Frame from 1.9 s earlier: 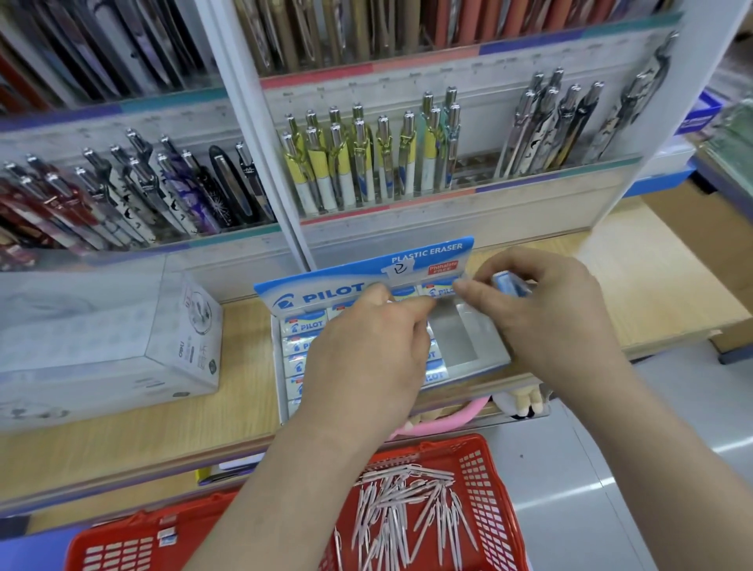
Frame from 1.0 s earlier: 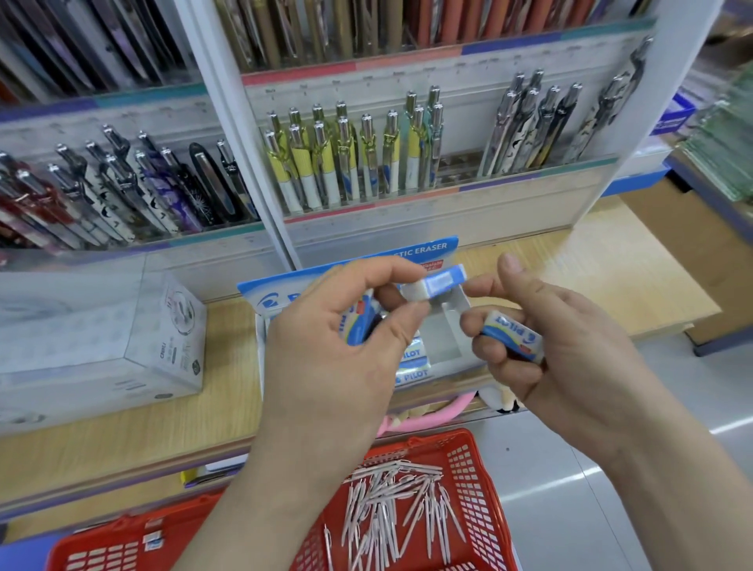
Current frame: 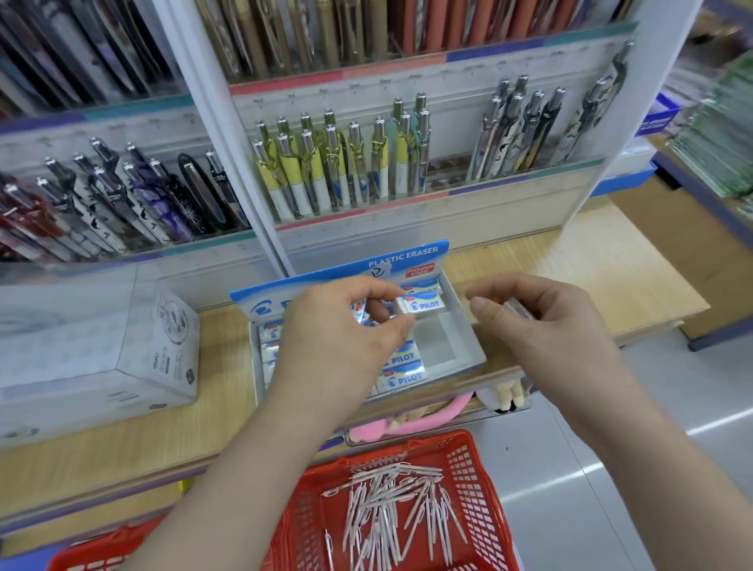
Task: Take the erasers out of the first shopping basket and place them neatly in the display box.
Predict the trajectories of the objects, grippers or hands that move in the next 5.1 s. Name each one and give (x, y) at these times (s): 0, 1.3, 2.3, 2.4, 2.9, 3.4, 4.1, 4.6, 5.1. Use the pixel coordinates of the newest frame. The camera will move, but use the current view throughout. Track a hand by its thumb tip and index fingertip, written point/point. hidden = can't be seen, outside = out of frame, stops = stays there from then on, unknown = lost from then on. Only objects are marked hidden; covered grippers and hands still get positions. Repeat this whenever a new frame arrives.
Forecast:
blue and white Pilot eraser: (420, 301) (427, 322) stops
blue and white Pilot eraser: (518, 310) (495, 340) (435, 329) (437, 334) (450, 347) (434, 339) stops
blue and white Pilot eraser: (360, 311) (441, 379) hidden hidden hidden (369, 348) (400, 376) (435, 369) (443, 358)
blue and white Pilot eraser: hidden hidden hidden hidden hidden hidden (328, 411) (351, 393) (359, 380)
left hand: (416, 312)/(412, 296) (534, 369)/(491, 357) (395, 393)/(391, 393) (393, 398)/(388, 403) (440, 345)/(430, 333) (389, 355)/(408, 290) (407, 420)/(420, 315) (435, 397)/(431, 365) (393, 365)/(397, 340)
right hand: (469, 298)/(462, 301) (495, 321)/(474, 273) (440, 340)/(433, 314) (439, 338)/(429, 310) (453, 356)/(442, 334) (437, 336)/(436, 339) (391, 368)/(408, 327) (445, 396)/(430, 352) (435, 359)/(431, 332)

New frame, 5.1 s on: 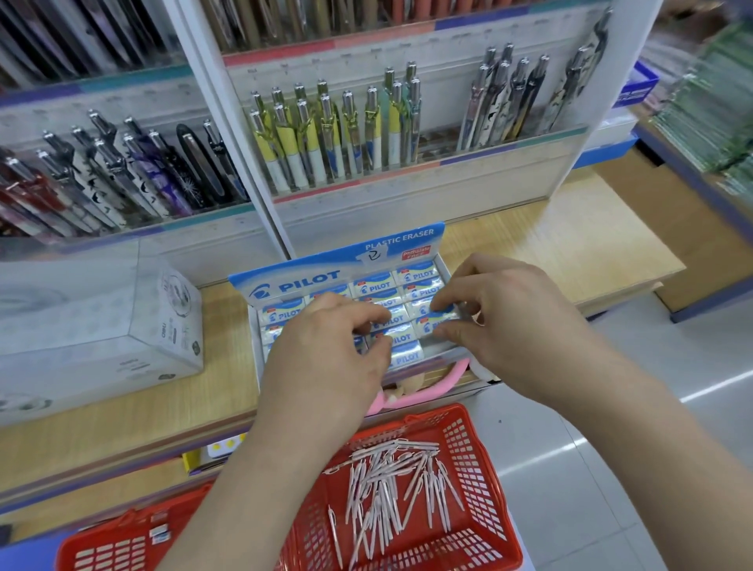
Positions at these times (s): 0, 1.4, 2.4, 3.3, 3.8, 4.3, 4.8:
blue and white Pilot eraser: (360, 343) (437, 322) (441, 322) (449, 345) (434, 339) stops
left hand: (391, 328)/(395, 305) (469, 342)/(475, 255) (445, 337)/(443, 315) (432, 339)/(446, 340) (305, 414)/(319, 393) outside outside
right hand: (431, 321)/(426, 298) (451, 312)/(448, 316) (470, 285)/(469, 312) (456, 330)/(463, 309) (446, 325)/(443, 338) outside outside

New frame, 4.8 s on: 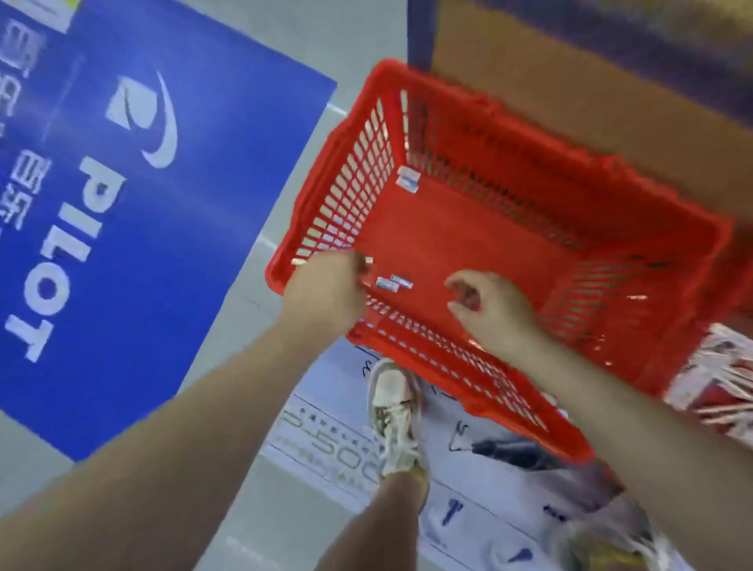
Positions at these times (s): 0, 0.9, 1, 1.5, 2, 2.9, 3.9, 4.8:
blue and white Pilot eraser: (401, 281) (435, 235) (437, 230) (462, 242) (488, 252) hidden hidden hidden
blue and white Pilot eraser: (387, 285) (387, 285) (387, 285) (445, 220) (625, 205) hidden hidden hidden
blue and white Pilot eraser: (408, 174) (408, 174) (404, 173) (409, 177) (449, 211) hidden hidden hidden
blue and white Pilot eraser: (407, 185) (407, 185) (403, 180) (423, 205) (447, 234) hidden hidden hidden
left hand: (353, 278)/(360, 272) (404, 202)/(417, 168) (406, 202)/(418, 172) (419, 204)/(430, 177) (455, 211)/(452, 227) unknown
right hand: (450, 310)/(441, 291) (436, 248)/(440, 246) (437, 241)/(443, 241) (458, 231)/(451, 226) (477, 244)/(473, 230) unknown

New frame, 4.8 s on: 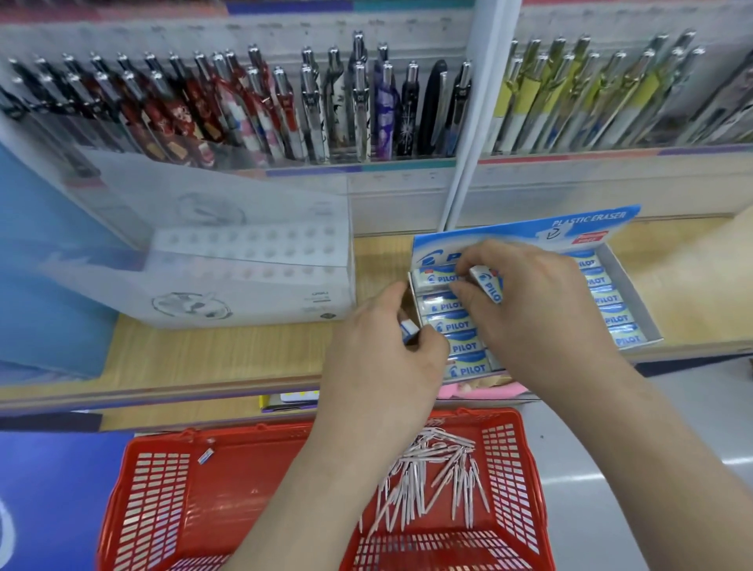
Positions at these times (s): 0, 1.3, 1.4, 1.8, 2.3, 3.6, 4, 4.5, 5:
blue and white Pilot eraser: hidden (507, 324) (514, 337) (527, 317) (514, 306) (489, 309) (465, 304) (464, 309) (448, 316)
blue and white Pilot eraser: (488, 284) (477, 284) (469, 274) (455, 304) (449, 300) (442, 295) stops
blue and white Pilot eraser: (408, 330) (431, 346) (400, 332) (393, 334) (396, 325) (433, 348) (386, 339) (400, 331) (398, 329)
left hand: (437, 324)/(446, 300) (510, 306)/(488, 284) (478, 285)/(483, 282) (465, 316)/(479, 266) (446, 313)/(437, 280) (509, 307)/(512, 334) (435, 305)/(438, 316) (453, 319)/(440, 285) (443, 317)/(428, 269)
right hand: (456, 279)/(458, 269) (492, 259)/(446, 244) (484, 272)/(448, 237) (466, 321)/(440, 269) (456, 314)/(454, 286) (506, 295)/(487, 269) (466, 312)/(463, 290) (467, 318)/(460, 296) (457, 296)/(462, 283)

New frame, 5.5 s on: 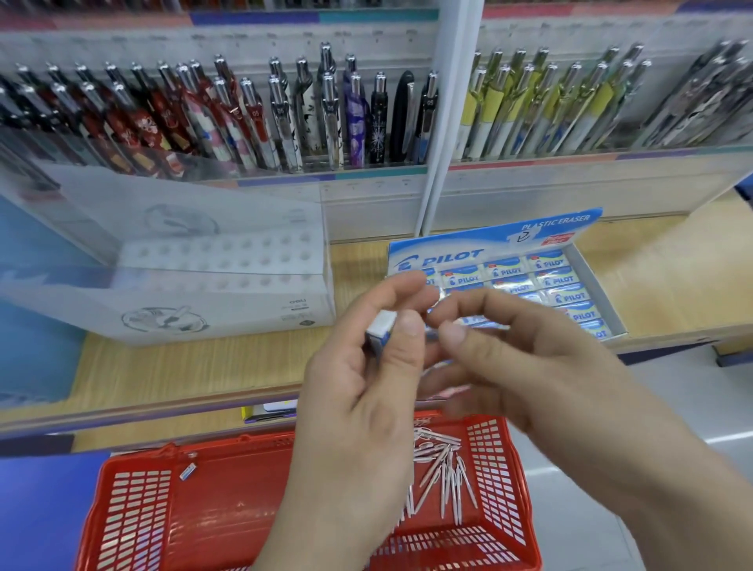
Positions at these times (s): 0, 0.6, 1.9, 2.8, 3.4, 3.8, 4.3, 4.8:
blue and white Pilot eraser: (382, 331) (450, 349) (439, 345) hidden hidden hidden hidden hidden
blue and white Pilot eraser: (188, 471) (188, 471) (188, 471) (188, 471) (179, 485) (172, 496) outside outside
left hand: (430, 306)/(445, 284) (462, 380)/(454, 339) (417, 342)/(419, 322) outside (191, 483)/(185, 467) (184, 489)/(181, 486) outside (213, 507)/(234, 500)
right hand: (425, 333)/(424, 339) (469, 369)/(465, 327) (448, 345)/(454, 329) outside (218, 483)/(211, 481) (176, 502)/(171, 501) outside (265, 533)/(229, 510)

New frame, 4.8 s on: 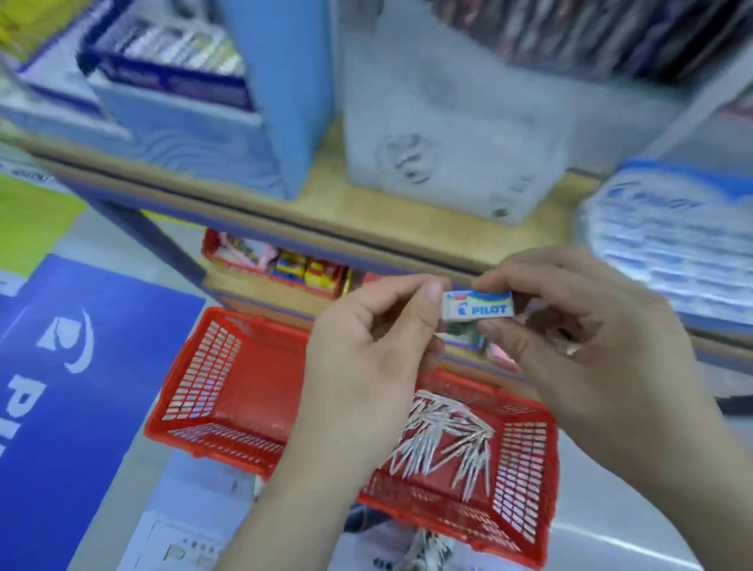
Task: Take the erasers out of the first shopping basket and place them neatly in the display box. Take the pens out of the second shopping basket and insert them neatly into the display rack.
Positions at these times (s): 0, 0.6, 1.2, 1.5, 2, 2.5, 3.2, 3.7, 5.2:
blue and white Pilot eraser: (476, 306) (657, 281) (640, 294) (628, 283) (622, 256) stops
bunch of white pens: hidden hidden hidden hidden hidden hidden (495, 472) (468, 458) outside
left hand: (454, 285)/(459, 293) (634, 285)/(634, 256) (616, 271)/(633, 252) (640, 278)/(634, 247) (611, 267)/(617, 229) (606, 244)/(612, 224) (424, 463)/(427, 455) (408, 432)/(398, 418) outside
right hand: (478, 326)/(465, 292) (653, 296)/(644, 266) (656, 322)/(642, 290) (652, 284)/(640, 247) (619, 245)/(628, 203) (708, 267)/(703, 236) (495, 491)/(498, 475) (461, 465)/(479, 459) outside

